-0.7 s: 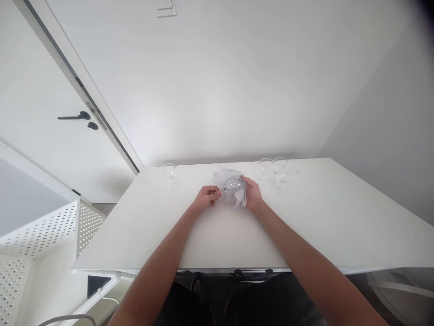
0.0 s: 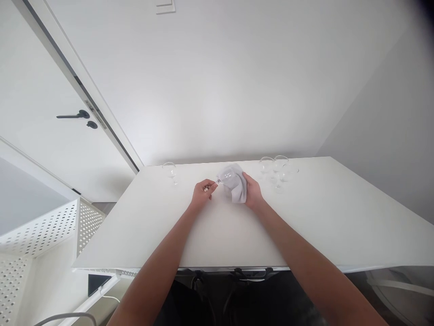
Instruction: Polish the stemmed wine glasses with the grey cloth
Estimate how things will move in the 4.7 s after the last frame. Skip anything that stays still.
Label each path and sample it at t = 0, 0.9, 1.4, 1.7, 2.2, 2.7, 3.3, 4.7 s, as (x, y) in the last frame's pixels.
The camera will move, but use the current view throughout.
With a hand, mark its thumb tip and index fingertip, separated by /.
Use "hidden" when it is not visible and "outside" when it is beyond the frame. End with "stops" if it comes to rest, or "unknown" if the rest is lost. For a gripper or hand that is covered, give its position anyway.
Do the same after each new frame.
grey cloth: (235, 183) (235, 184) (232, 185) (230, 188) (231, 186) (229, 189) (230, 187) (223, 201)
clear stemmed wine glass: (225, 179) (226, 180) (225, 184) (223, 185) (222, 186) (220, 183) (215, 177) (210, 181)
left hand: (217, 185)/(217, 188) (218, 186)/(219, 187) (219, 188)/(216, 189) (219, 189)/(215, 189) (210, 188)/(211, 190) (210, 188)/(213, 189) (219, 186)/(217, 184) (205, 178)/(209, 172)
right hand: (241, 173)/(234, 175) (241, 173)/(235, 174) (239, 174)/(234, 176) (238, 174)/(233, 177) (236, 176)/(231, 178) (236, 177)/(232, 181) (238, 175)/(232, 177) (222, 192)/(222, 190)

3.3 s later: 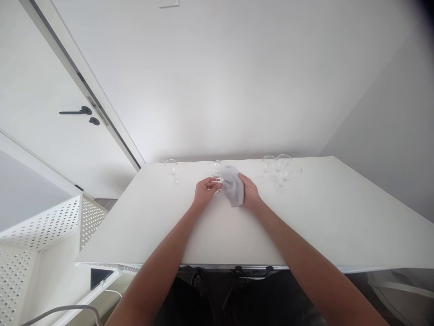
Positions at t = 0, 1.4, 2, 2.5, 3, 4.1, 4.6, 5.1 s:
grey cloth: (233, 186) (226, 199) (223, 195) (227, 197) (227, 197) (229, 191) (228, 182) (230, 182)
left hand: (222, 184)/(219, 182) (208, 176)/(211, 170) (207, 176)/(210, 169) (208, 176)/(211, 169) (209, 177)/(211, 169) (210, 179)/(206, 168) (208, 179)/(205, 167) (204, 177)/(200, 166)
right hand: (241, 173)/(235, 176) (224, 190)/(224, 188) (221, 192)/(220, 189) (220, 191)/(221, 187) (220, 190)/(222, 188) (228, 181)/(227, 181) (231, 180)/(228, 177) (236, 183)/(232, 182)

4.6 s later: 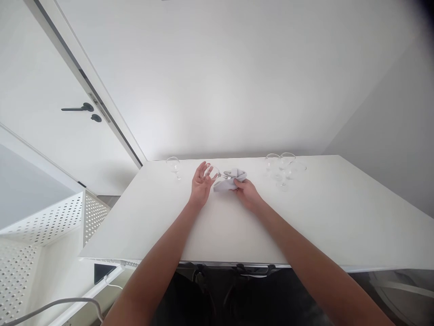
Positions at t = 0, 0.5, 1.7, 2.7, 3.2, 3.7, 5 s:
grey cloth: (230, 180) (231, 180) (233, 179) (229, 197) hidden hidden hidden
clear stemmed wine glass: (214, 173) (212, 172) (214, 173) (216, 177) (224, 177) (260, 173) (276, 172)
left hand: (210, 177)/(206, 164) (205, 175)/(202, 163) (216, 179)/(212, 166) (217, 179)/(212, 165) (225, 184)/(220, 167) (217, 177)/(220, 173) (212, 174)/(218, 176)
right hand: (233, 178)/(229, 175) (237, 181)/(233, 180) (238, 174)/(233, 173) (231, 195)/(221, 187) (230, 199)/(223, 196) (243, 198)/(242, 198) (253, 193)/(256, 193)

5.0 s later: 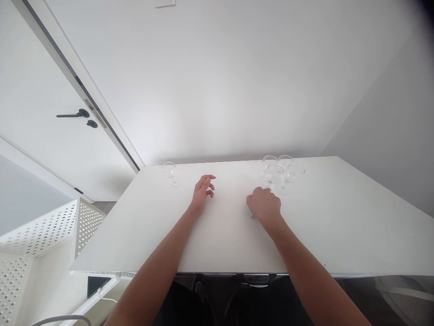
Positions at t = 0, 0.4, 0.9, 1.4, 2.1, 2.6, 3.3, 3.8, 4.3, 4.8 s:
grey cloth: hidden (220, 197) (236, 186) (240, 194) (233, 199) (232, 187) (227, 191) stops
clear stemmed wine glass: (171, 172) (171, 172) (171, 172) (171, 172) (195, 174) (218, 185) (220, 190) (218, 191) (217, 189) (217, 187)
left hand: (210, 178)/(216, 181) (205, 179)/(210, 186) (172, 178)/(165, 179) (181, 177)/(168, 175) (201, 178)/(195, 171) (219, 193)/(215, 181) (222, 196)/(217, 180) (202, 180)/(205, 188) (201, 179)/(199, 188) (200, 178)/(201, 185)
right hand: (252, 197)/(256, 196) (220, 192)/(220, 194) (237, 180)/(230, 182) (236, 176)/(235, 185) (235, 183)/(234, 186) (236, 177)/(235, 175) (227, 193)/(226, 173) (226, 200)/(221, 180) (227, 199)/(221, 180) (225, 195)/(222, 179)

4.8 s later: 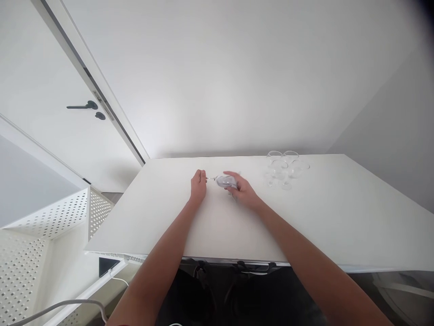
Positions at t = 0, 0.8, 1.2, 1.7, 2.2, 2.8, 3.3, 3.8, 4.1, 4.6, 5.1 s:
grey cloth: (228, 183) (228, 183) (228, 185) (232, 185) (234, 183) (247, 169) (232, 183) (234, 178) stops
clear stemmed wine glass: (220, 180) (221, 181) (220, 182) (222, 181) (224, 180) (235, 177) (226, 174) (228, 176) (227, 176) (226, 173) (232, 184)
left hand: (205, 171)/(205, 178) (206, 173)/(206, 178) (206, 174)/(205, 179) (208, 174)/(206, 179) (211, 176)/(208, 181) (226, 187)/(229, 190) (223, 180)/(223, 188) (225, 183)/(224, 186) (224, 183)/(222, 183) (222, 179)/(225, 190) (226, 188)/(222, 198)
right hand: (228, 187)/(226, 173) (228, 188)/(225, 174) (228, 188)/(227, 172) (231, 185)/(231, 171) (232, 182)/(233, 171) (244, 174)/(254, 156) (237, 184)/(235, 164) (241, 187)/(238, 163) (241, 187)/(239, 163) (240, 186)/(238, 163) (242, 189)/(237, 162)

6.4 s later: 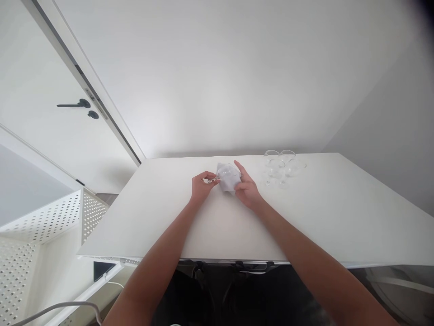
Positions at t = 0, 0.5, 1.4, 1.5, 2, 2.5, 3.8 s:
grey cloth: (229, 177) (231, 175) (227, 177) (225, 177) (226, 181) stops
clear stemmed wine glass: (224, 174) (223, 172) (226, 174) (223, 173) (217, 174) (218, 174) (214, 174)
left hand: (220, 180)/(216, 179) (214, 179)/(213, 180) (225, 184)/(228, 184) (225, 184)/(227, 182) (225, 185)/(224, 179) (217, 176)/(219, 167) (215, 175)/(214, 168)
right hand: (238, 186)/(238, 160) (238, 187)/(237, 161) (238, 184)/(229, 167) (233, 183)/(227, 167) (224, 187)/(223, 180) (226, 183)/(230, 182) (222, 186)/(231, 184)

